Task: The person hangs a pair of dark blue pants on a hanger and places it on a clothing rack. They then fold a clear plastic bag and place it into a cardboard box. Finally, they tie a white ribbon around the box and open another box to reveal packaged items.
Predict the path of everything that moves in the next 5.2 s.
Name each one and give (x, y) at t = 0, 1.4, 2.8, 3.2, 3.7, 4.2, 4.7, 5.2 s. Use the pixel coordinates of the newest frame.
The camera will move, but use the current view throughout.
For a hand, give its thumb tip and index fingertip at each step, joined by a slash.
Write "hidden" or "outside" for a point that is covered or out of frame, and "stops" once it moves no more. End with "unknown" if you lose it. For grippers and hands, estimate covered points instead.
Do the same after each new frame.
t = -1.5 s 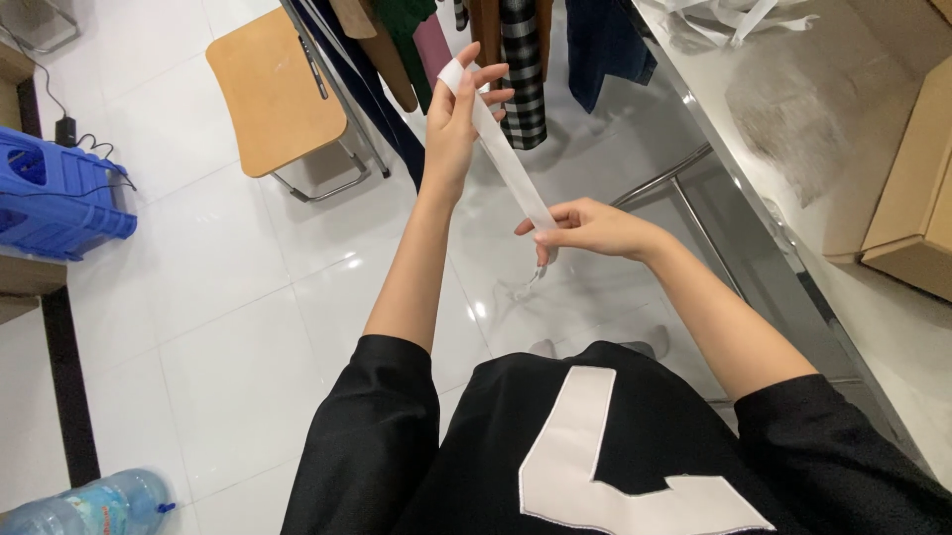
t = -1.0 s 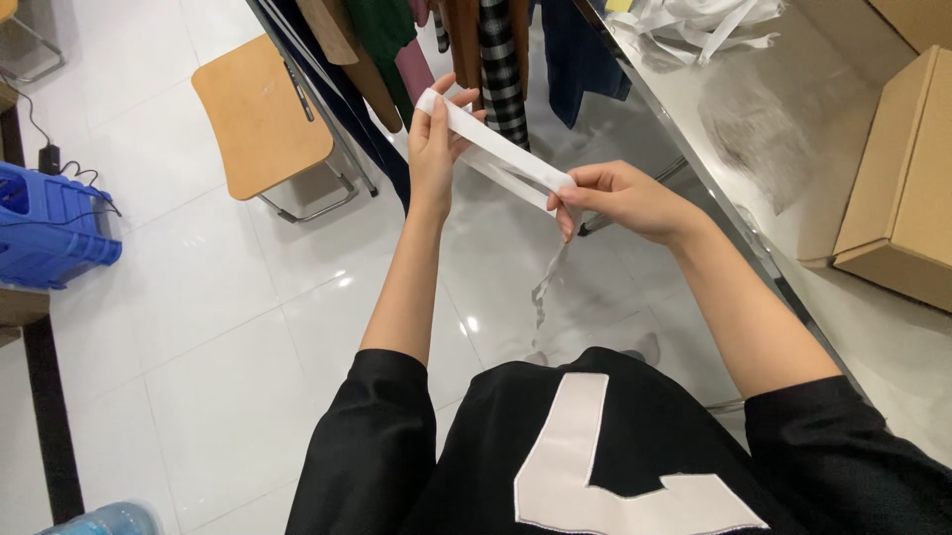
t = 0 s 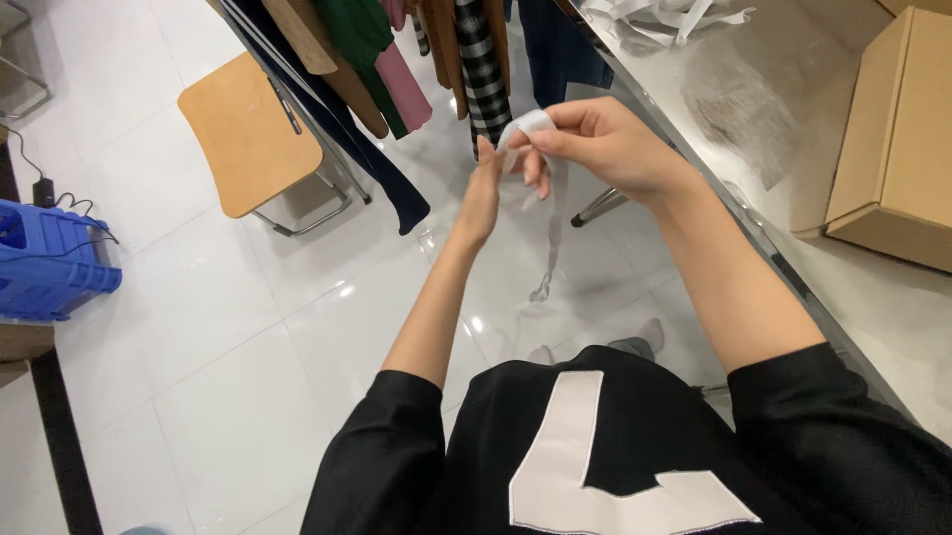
white ribbon: (530, 137) (521, 192) (535, 187) (514, 189) (524, 190) (520, 182) (504, 192) (540, 189)
left hand: (481, 138)/(536, 178) (475, 127)/(502, 118) (540, 134)/(564, 120) (495, 130)/(519, 112) (528, 143)/(563, 139) (521, 125)/(558, 118) (452, 139)/(489, 122) (508, 174)/(559, 182)
right hand: (528, 139)/(507, 149) (553, 210)/(557, 254) (559, 177)/(506, 191) (535, 213)/(518, 251) (530, 216)/(514, 234) (510, 236)/(506, 249) (510, 225)/(503, 226) (538, 146)/(520, 145)

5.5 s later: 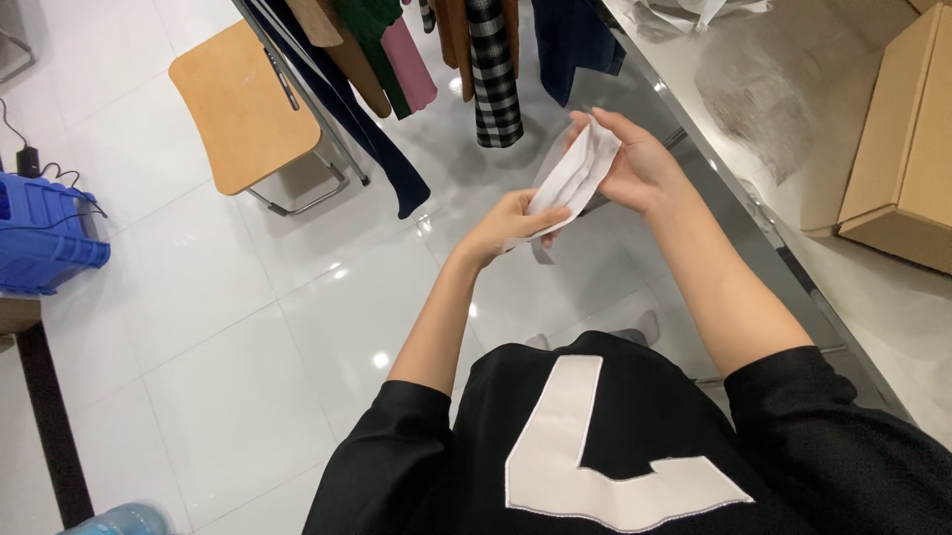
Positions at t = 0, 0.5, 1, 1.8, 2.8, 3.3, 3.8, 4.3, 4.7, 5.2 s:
white ribbon: (574, 175) (558, 151) (639, 36) outside outside outside stops
flat cardboard box with hinged lid: (903, 146) (903, 146) (903, 146) (903, 146) (903, 146) (903, 146) (903, 146) (903, 146) (903, 146) outside
left hand: (570, 214)/(562, 220) (544, 150)/(547, 144) (650, 7)/outside outside outside outside outside (720, 167)/(736, 162) (787, 204)/(781, 202) (890, 185)/(837, 191)
right hand: (592, 111)/(571, 114) (591, 134)/(579, 147) (617, 63)/(612, 62) outside outside outside (776, 27)/(792, 27) (809, 249)/(817, 248) outside/(935, 311) outside

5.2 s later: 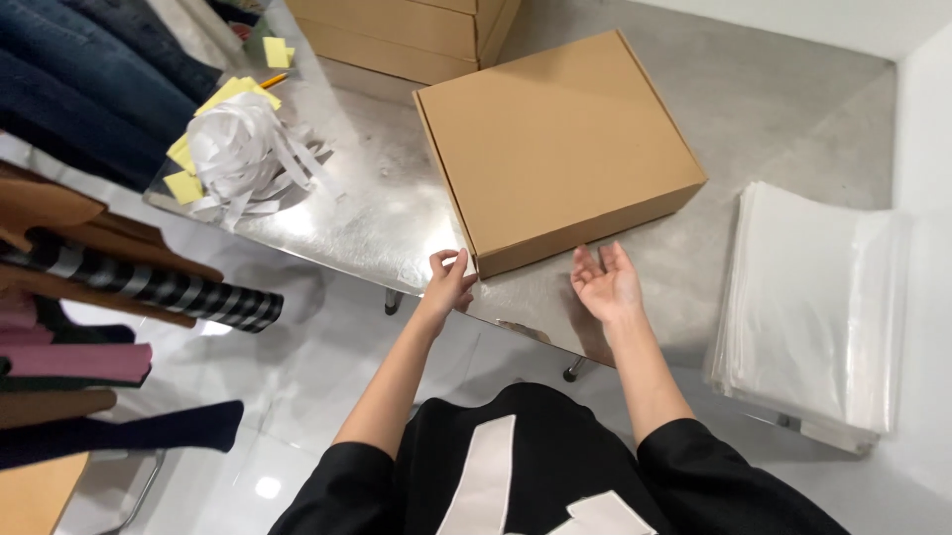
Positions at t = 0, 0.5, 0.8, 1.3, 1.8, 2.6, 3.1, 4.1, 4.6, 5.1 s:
flat cardboard box with hinged lid: (558, 152) (579, 179) (572, 194) (520, 175) (518, 180) stops
clear plastic zip bag: hidden hidden hidden (497, 221) (497, 221) (498, 234) (497, 238) (514, 283) (504, 303) (508, 336)
rolled orange cloth: hidden hidden hidden (500, 219) (500, 219) (503, 233) (496, 232) (501, 247) (496, 260) (493, 278)
left hand: (465, 246)/(457, 256) (448, 229)/(447, 225) (437, 245)/(424, 229) (377, 287)/(378, 257) (379, 273)/(358, 235) (419, 267)/(411, 210) (401, 225)/(394, 212) (392, 257)/(387, 246) (392, 335)/(378, 305) (392, 381)/(392, 364)
right hand: (614, 242)/(602, 250) (635, 243)/(638, 251) (617, 183)/(621, 181) (536, 13)/outside (514, 152)/(531, 110) (571, 256)/(583, 216) (583, 220)/(604, 183) (646, 270)/(635, 258) (623, 360)/(625, 346) (625, 405)/(625, 404)

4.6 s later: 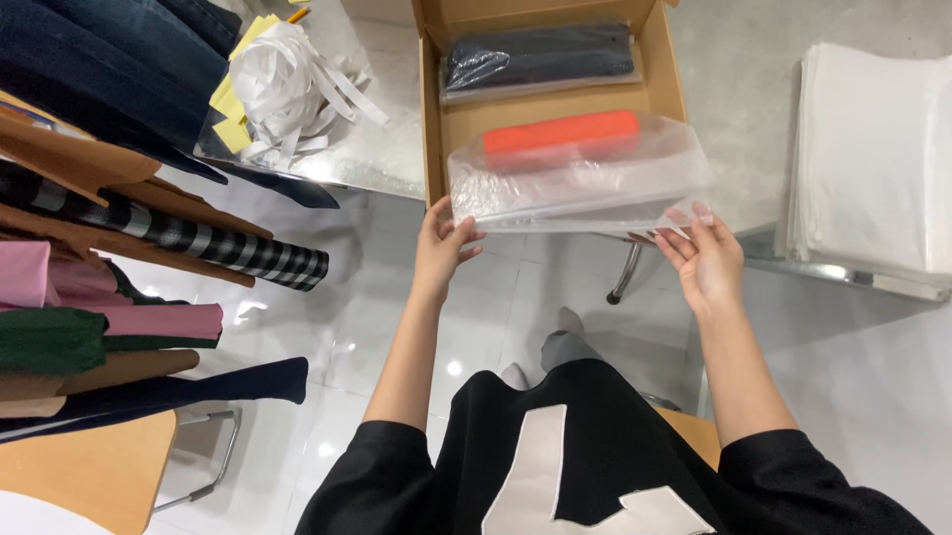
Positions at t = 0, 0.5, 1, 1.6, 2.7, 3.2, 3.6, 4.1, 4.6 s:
clear plastic zip bag: (574, 178) (581, 210) (579, 218) (580, 219) (574, 237) (577, 264) (573, 268) (558, 263) (564, 260)
rolled orange cloth: (561, 138) (559, 158) stops
left hand: (471, 219)/(449, 200) (475, 264)/(471, 253) (482, 282)/(466, 259) (489, 274)/(477, 259) (506, 313)/(491, 292) (526, 361)/(522, 349) (538, 358)/(533, 361) (532, 341)/(530, 353) (494, 345)/(496, 345)
right hand: (696, 221)/(695, 209) (700, 266)/(699, 266) (703, 285)/(706, 271) (711, 291)/(722, 268) (672, 297)/(670, 298) (699, 331)/(701, 337) (653, 329)/(648, 327) (539, 380)/(531, 379) (601, 326)/(591, 333)

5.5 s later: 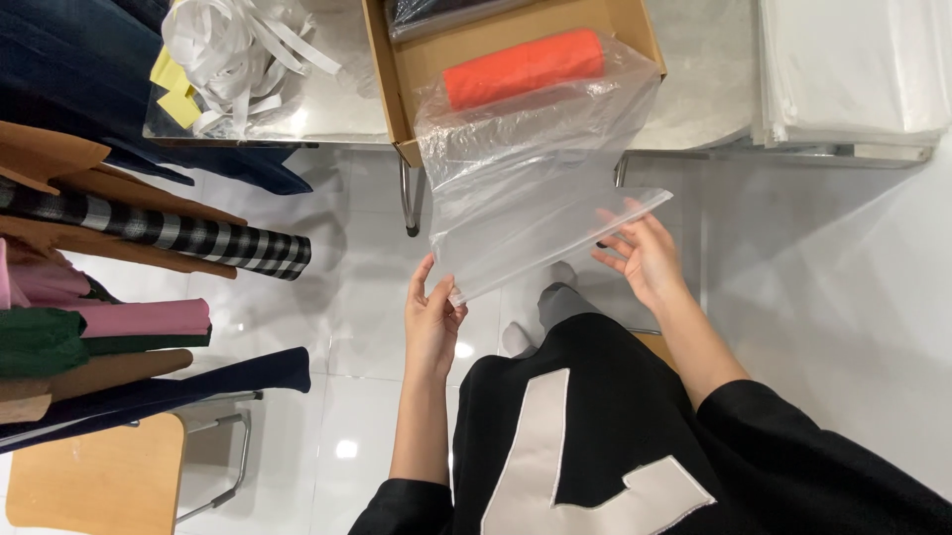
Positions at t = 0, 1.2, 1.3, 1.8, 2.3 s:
clear plastic zip bag: (533, 166) (636, 147) (648, 126) (603, 132) (590, 154)
rolled orange cloth: (522, 68) (522, 68) (522, 68) (522, 68) (499, 44)
left hand: (450, 279)/(433, 259) (615, 123)/(594, 112) (632, 104)/(625, 80) outside/(589, 8) outside
right hand: (623, 224)/(626, 205) (751, 146)/(787, 206) (651, 138)/(656, 146) (543, 79)/(546, 42) (551, 80)/(528, 29)

